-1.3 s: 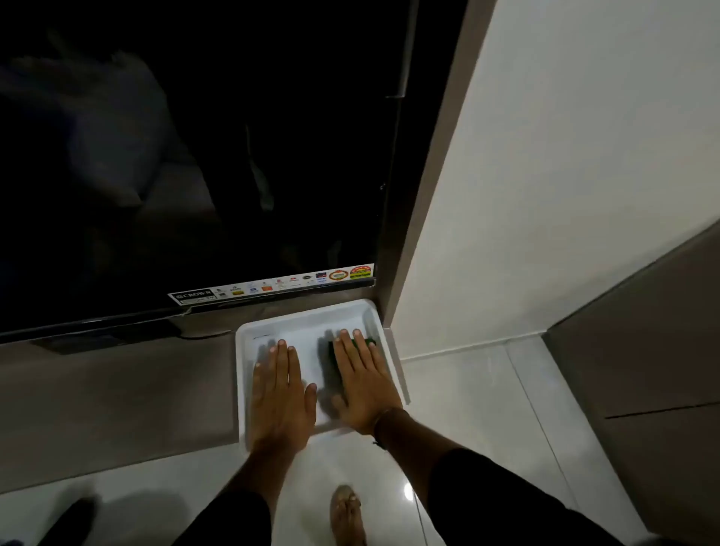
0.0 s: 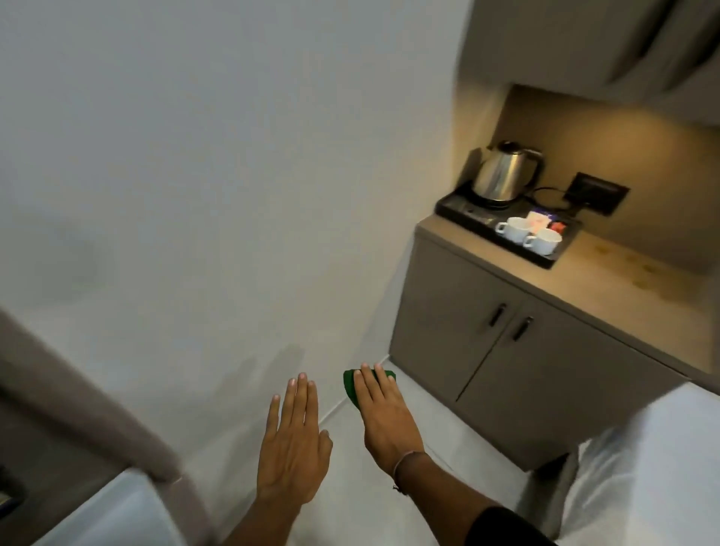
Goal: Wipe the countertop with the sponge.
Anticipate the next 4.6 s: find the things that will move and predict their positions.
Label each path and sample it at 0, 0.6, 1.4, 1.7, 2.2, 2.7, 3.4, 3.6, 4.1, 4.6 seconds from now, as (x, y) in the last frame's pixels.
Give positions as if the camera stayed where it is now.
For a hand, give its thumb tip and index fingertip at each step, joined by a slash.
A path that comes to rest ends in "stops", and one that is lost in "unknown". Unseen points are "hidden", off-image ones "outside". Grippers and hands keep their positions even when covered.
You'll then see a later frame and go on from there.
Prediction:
green sponge: (362, 386) (624, 322) (650, 302) (662, 308) (667, 292) (654, 273) (657, 265) (639, 269) (633, 259) (616, 246)
left hand: (339, 423)/(315, 378) (578, 322)/(574, 285) (607, 292)/(599, 274) stops
right hand: (387, 408)/(370, 363) (632, 343)/(636, 302) (629, 302)/(650, 288) (656, 310)/(663, 297) (661, 293)/(664, 279) (652, 281)/(654, 265) (652, 271)/(654, 258) (645, 278)/(642, 262) (634, 265)/(634, 251) (612, 256)/(611, 241)

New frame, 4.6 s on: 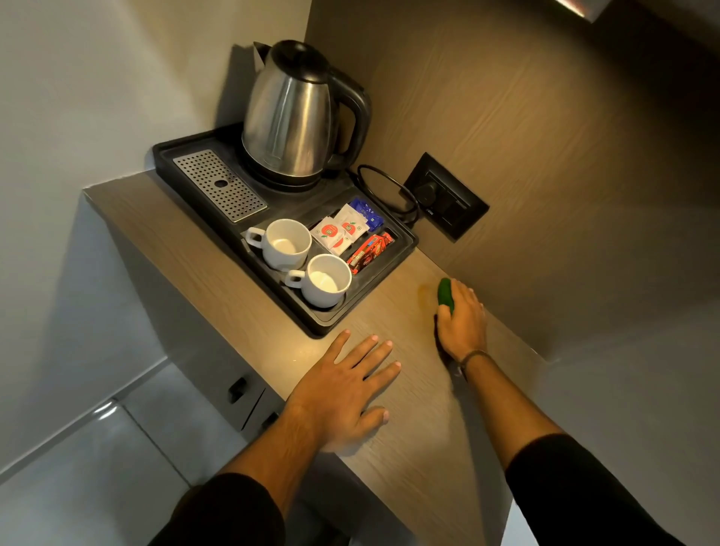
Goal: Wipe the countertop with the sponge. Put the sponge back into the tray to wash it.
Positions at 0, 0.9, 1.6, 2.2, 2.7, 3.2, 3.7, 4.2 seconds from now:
green sponge: (449, 295) (438, 304) (427, 434) (444, 431) outside hidden hidden hidden
left hand: (390, 407)/(399, 359) (389, 407)/(399, 358) (387, 409)/(396, 359) (352, 423)/(354, 358) outside unknown
right hand: (439, 311)/(446, 283) (435, 325)/(438, 290) (427, 461)/(438, 408) (429, 448)/(452, 405) outside unknown

